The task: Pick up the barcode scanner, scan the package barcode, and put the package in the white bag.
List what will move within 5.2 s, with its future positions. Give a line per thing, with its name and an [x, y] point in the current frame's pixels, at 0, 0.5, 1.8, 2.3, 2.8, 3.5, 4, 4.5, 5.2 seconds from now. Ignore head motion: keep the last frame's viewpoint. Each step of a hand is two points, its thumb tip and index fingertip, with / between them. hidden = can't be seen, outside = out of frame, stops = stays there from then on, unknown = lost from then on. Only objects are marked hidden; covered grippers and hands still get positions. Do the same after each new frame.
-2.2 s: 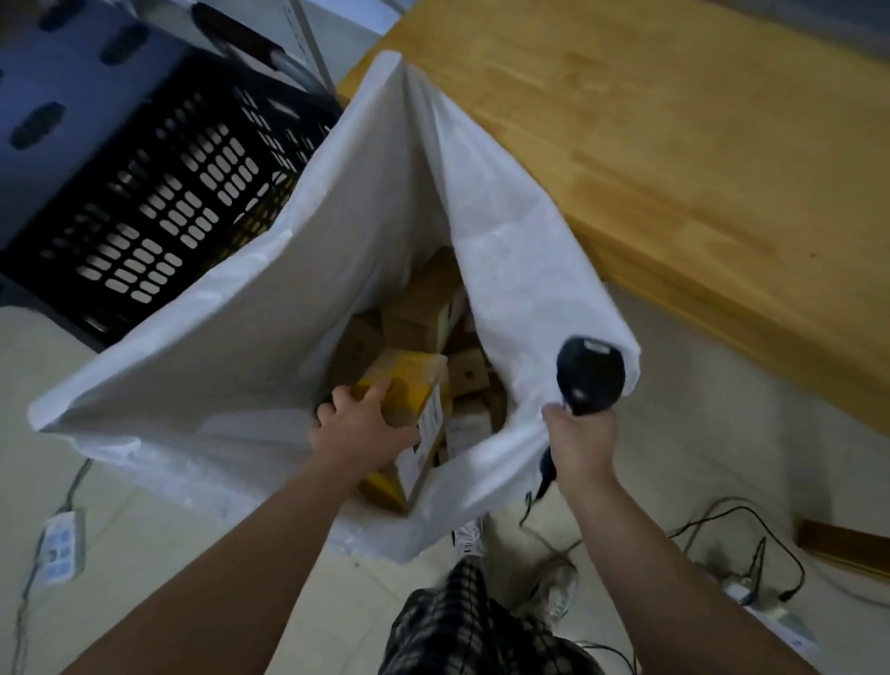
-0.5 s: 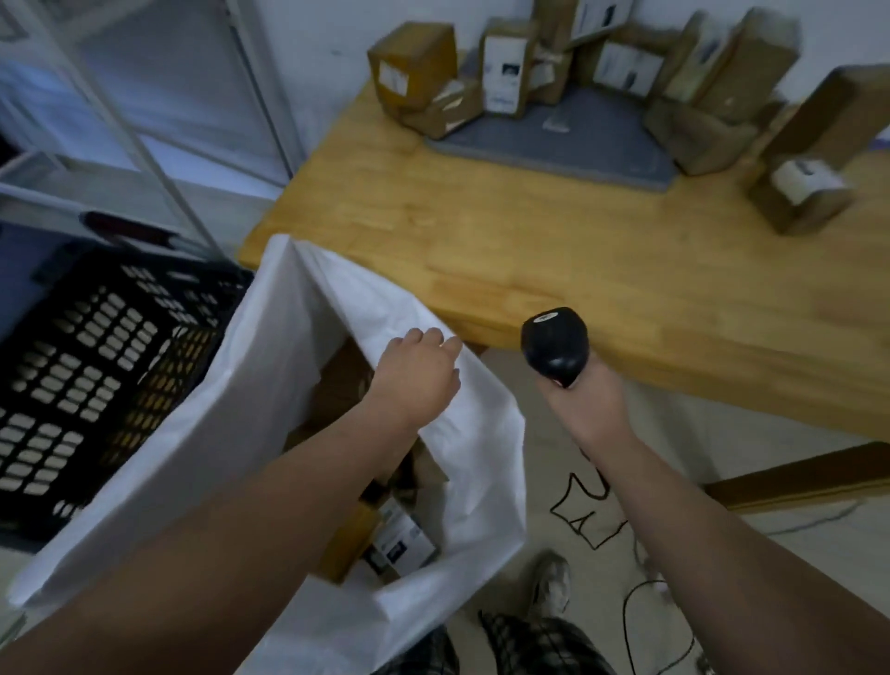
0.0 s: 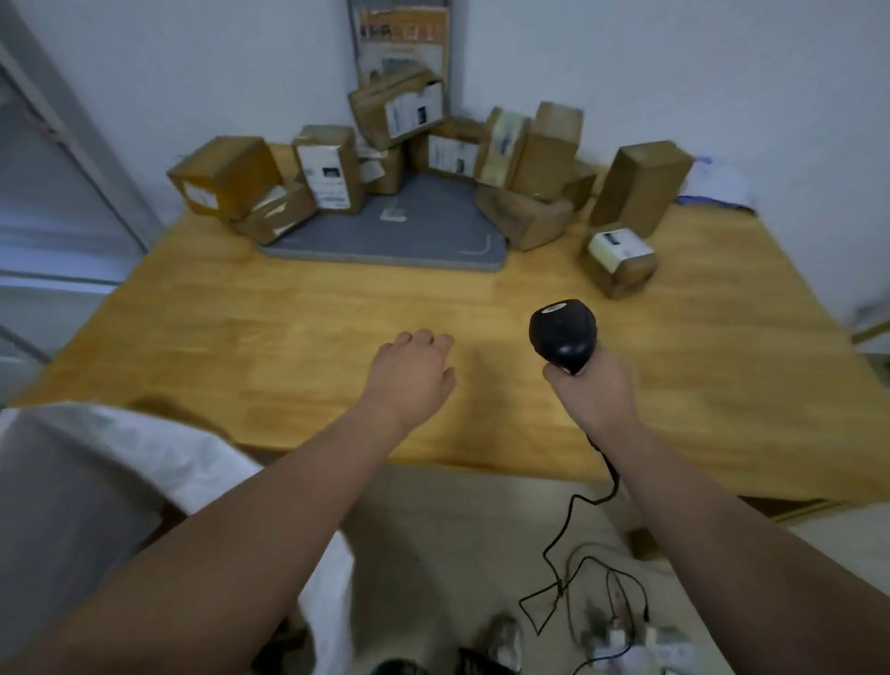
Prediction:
black handheld barcode scanner: [563, 337] [652, 252] [535, 255] [477, 291] [466, 295] [474, 287] [476, 290] [443, 332] [242, 539]
small brown box with red print and 150 label: [619, 260] [619, 260] [471, 282] [397, 286] [384, 281] [379, 268] [379, 265] [368, 332] [163, 601]
left hand: [452, 362]/[447, 334] [532, 272]/[524, 253] [473, 275]/[452, 242] [394, 309]/[372, 260] [382, 307]/[360, 256] [375, 302]/[358, 252] [376, 300]/[359, 248] [375, 346]/[321, 322] [172, 639]/[114, 610]
right hand: [555, 370]/[570, 375] [629, 276]/[643, 270] [525, 285]/[527, 267] [456, 310]/[467, 326] [458, 323]/[461, 331] [469, 318]/[471, 322] [467, 320]/[473, 328] [428, 361]/[436, 361] [231, 586]/[239, 582]

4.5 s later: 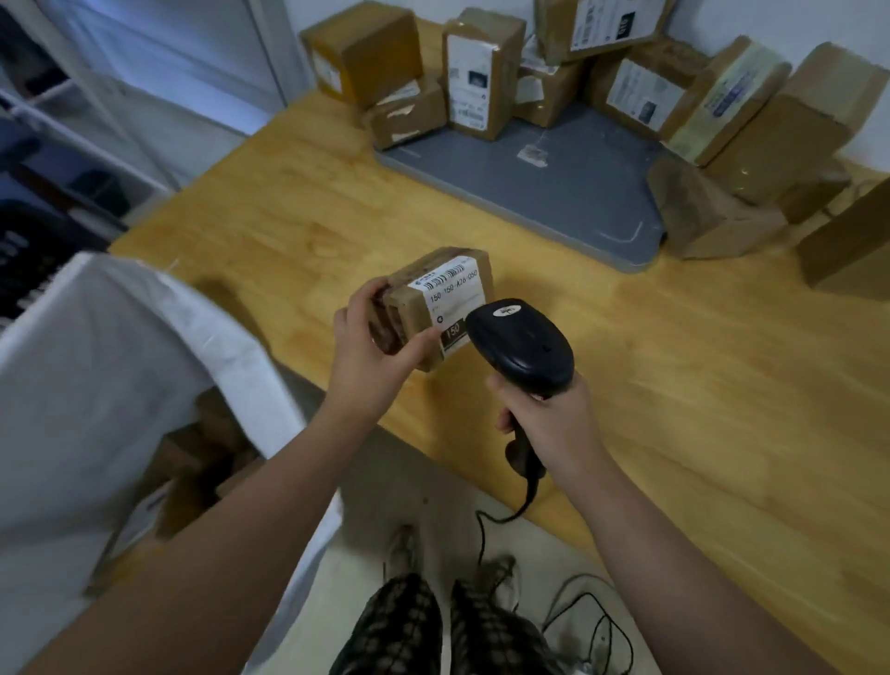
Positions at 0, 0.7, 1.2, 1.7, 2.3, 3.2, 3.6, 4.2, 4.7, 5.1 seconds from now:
black handheld barcode scanner: [521, 351] [235, 468] [277, 472] [426, 386] outside outside [831, 139] [661, 303] [564, 299] [579, 315]
small brown box with red print and 150 label: [437, 305] [201, 459] [284, 536] stops
small box with pale printed tape and 070 label: [723, 100] [723, 100] [723, 100] [723, 100] [723, 100] [741, 91] [661, 93] [518, 225] [486, 307] [494, 295]
long brown box with 010 label: [797, 125] [797, 125] [797, 125] [797, 125] [797, 125] [812, 115] [745, 128] [576, 287] [626, 313] [626, 313]
left hand: [434, 329]/[386, 275] [173, 506]/[141, 457] [221, 480]/[217, 445] [318, 356]/[324, 306] [712, 227]/[700, 179] [748, 71]/[706, 77] [642, 121]/[613, 112] [515, 290]/[485, 228] [442, 268]/[441, 311] [499, 312]/[469, 260]
right hand: [488, 378]/[497, 384] [213, 504]/[217, 509] [257, 506]/[264, 498] [412, 424]/[416, 438] [886, 267]/outside [849, 113]/[866, 113] [776, 167]/[810, 138] [618, 323]/[641, 313] [539, 327]/[555, 310] [549, 341]/[569, 330]

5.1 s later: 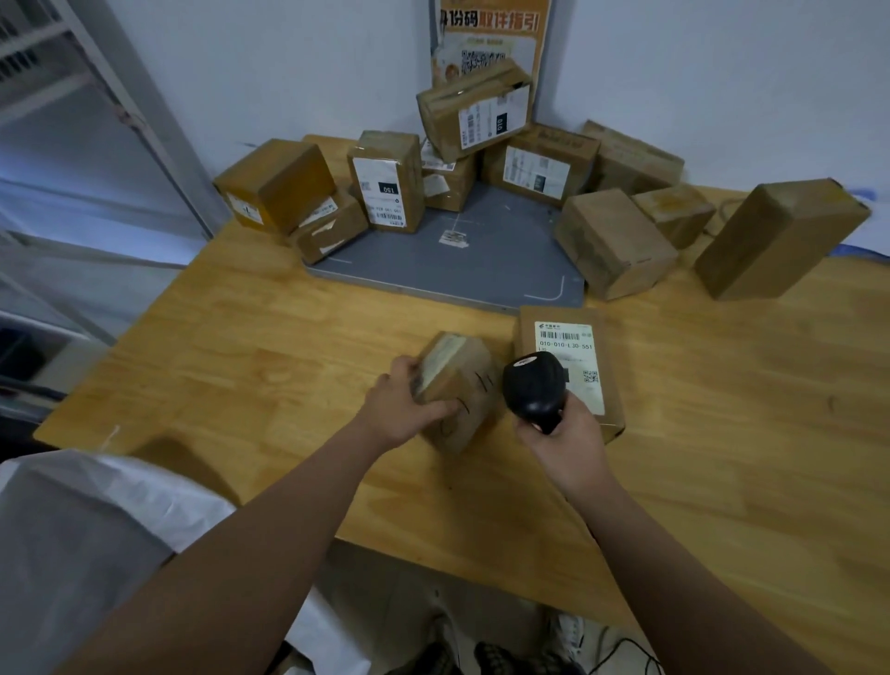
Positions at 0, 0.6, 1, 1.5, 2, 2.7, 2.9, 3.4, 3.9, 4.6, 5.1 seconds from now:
black handheld barcode scanner: [535, 391] [530, 376] [549, 381] [518, 401] [509, 379] [498, 384] [504, 380] [504, 378] [456, 470] outside [275, 628]
small box with pale printed tape and 070 label: [453, 390] [446, 382] [462, 388] [448, 392] [451, 398] [435, 369] [436, 369] [434, 367] [386, 444] outside [212, 631]
left hand: [462, 406]/[420, 358] [467, 426]/[436, 318] [443, 439]/[409, 347] [387, 372]/[359, 346] [471, 403]/[397, 371] [438, 384]/[407, 322] [440, 384]/[408, 321] [439, 382]/[406, 320] [404, 459]/[319, 422] outside/[87, 656] [183, 639]/[162, 594]
right hand: [516, 423]/[530, 407] [511, 407]/[522, 390] [526, 413]/[538, 397] [498, 433]/[506, 416] [478, 403]/[484, 387] [469, 404]/[488, 436] [475, 396]/[489, 430] [477, 397]/[492, 429] [431, 504]/[450, 527] outside [257, 669]/[273, 651]

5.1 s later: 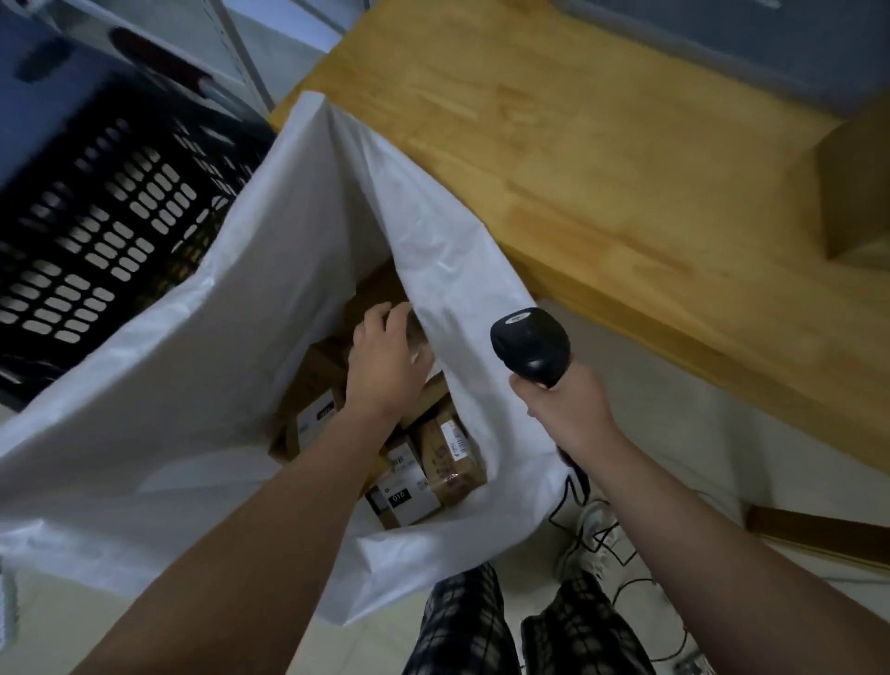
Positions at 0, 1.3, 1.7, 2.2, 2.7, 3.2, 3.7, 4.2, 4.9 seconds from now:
black handheld barcode scanner: [531, 348] outside outside outside outside [515, 341] [433, 387] [452, 372] outside
small box with pale printed tape and 070 label: [421, 355] hidden hidden hidden [385, 373] [385, 373] [385, 373] [385, 373] hidden
long brown box with 010 label: [857, 188] [857, 188] [857, 188] [848, 195] [728, 193] [373, 356] [281, 432] [263, 446] hidden
left hand: [427, 340]/[404, 298] outside/[883, 136] [880, 149]/[839, 136] outside/[863, 167] [820, 203]/[740, 175] [397, 416]/[321, 349] [324, 442]/[309, 408] [327, 416]/[322, 396] [686, 190]/[683, 141]
right hand: [511, 376]/[524, 367] outside outside outside outside [504, 390]/[509, 382] [440, 430]/[440, 414] [450, 408]/[453, 392] [833, 205]/[841, 201]

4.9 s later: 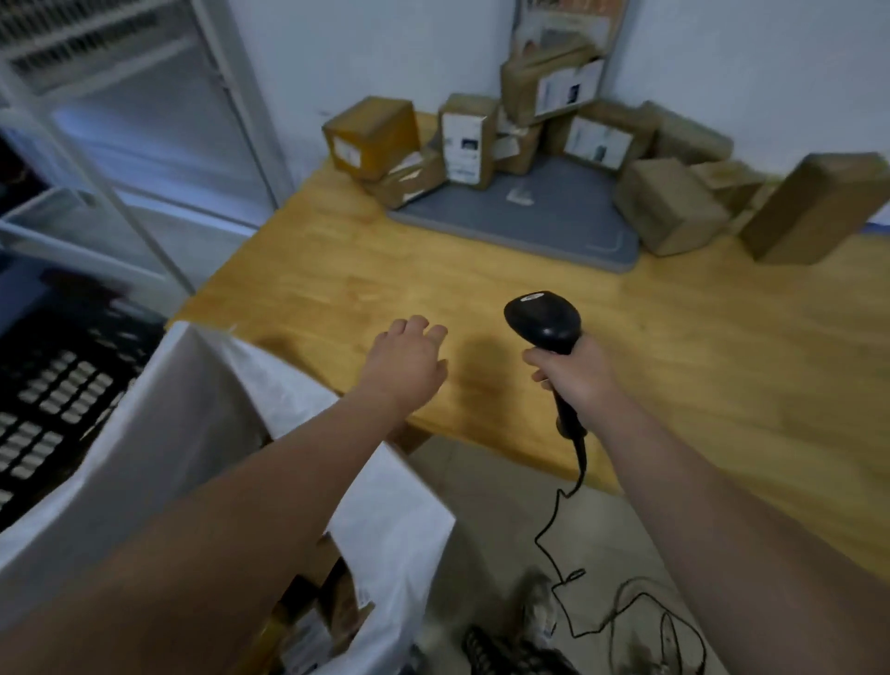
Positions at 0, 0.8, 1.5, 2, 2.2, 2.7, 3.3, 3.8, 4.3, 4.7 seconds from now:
black handheld barcode scanner: [545, 324] [596, 86] [468, 97] [472, 89] [466, 97] [496, 114] [637, 200] [792, 302] [729, 293] [758, 284]
brown box with yellow tape: [371, 135] [371, 135] [377, 135] [387, 132] [393, 132] [424, 152] [549, 253] [605, 297] [632, 301] [662, 268]
flat brown box with 010 label: [407, 178] [407, 178] [407, 178] [407, 178] [417, 190] [454, 207] [568, 319] [592, 368] [601, 364] [601, 364]
brown box with large white 150 label: [467, 141] [467, 141] [462, 136] [463, 131] [460, 134] [481, 146] [616, 238] [713, 303] [789, 328] [789, 328]
left hand: [444, 353]/[442, 319] [464, 159]/[445, 149] [387, 101]/[353, 120] [384, 93]/[384, 122] [386, 80]/[380, 128] [406, 113]/[407, 150] [535, 206]/[527, 246] [587, 244]/[575, 251] [622, 260]/[578, 273] [590, 260]/[613, 261]
right hand: [526, 353]/[529, 351] [568, 115]/[584, 123] [457, 128]/[474, 109] [464, 121]/[477, 102] [458, 129]/[469, 107] [487, 148]/[502, 122] [615, 245]/[641, 215] [732, 302]/[736, 313] [691, 306]/[700, 296] [733, 279]/[705, 282]

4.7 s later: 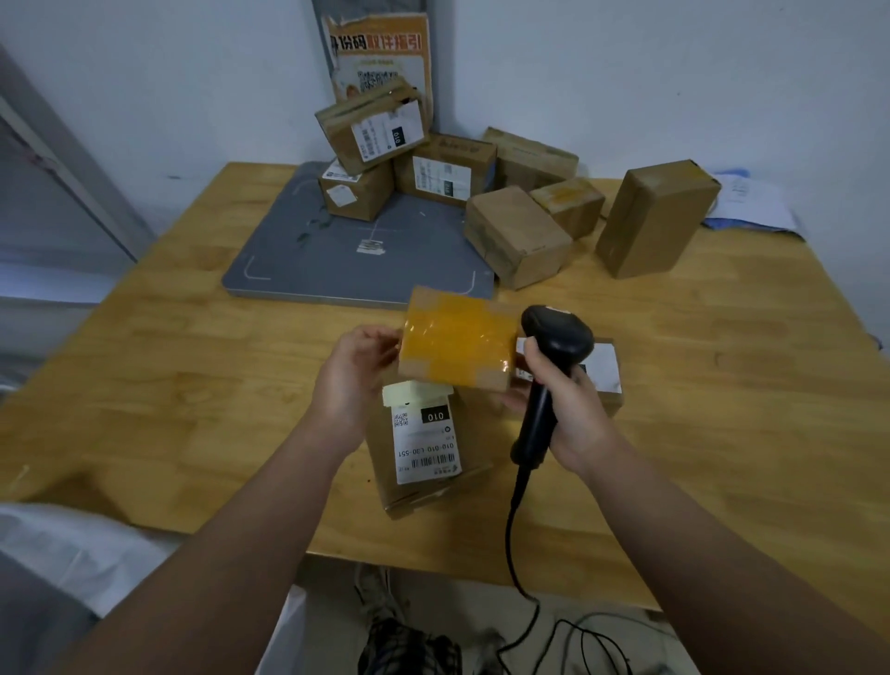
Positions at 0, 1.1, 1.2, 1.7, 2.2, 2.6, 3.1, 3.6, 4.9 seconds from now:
black handheld barcode scanner: [556, 344] [547, 334] [538, 332] [531, 347] [522, 349] [525, 356] [517, 361] [514, 368] [111, 634]
brown box with yellow tape: [459, 340] [461, 391] [455, 382] [442, 359] [446, 344] [440, 343] [436, 346] [420, 343] [16, 666]
left hand: [382, 343]/[400, 344] [421, 383]/[470, 360] [414, 356]/[433, 319] [423, 366]/[388, 346] [443, 372]/[388, 314] [442, 369]/[383, 314] [441, 370]/[382, 318] [431, 368]/[369, 330] outside/[58, 664]
right hand: [521, 349]/[515, 342] [503, 365]/[514, 359] [498, 363]/[509, 353] [488, 389]/[488, 372] [484, 374]/[494, 385] [500, 370]/[505, 411] [493, 375]/[499, 418] [488, 386]/[496, 428] [99, 666]/[109, 672]

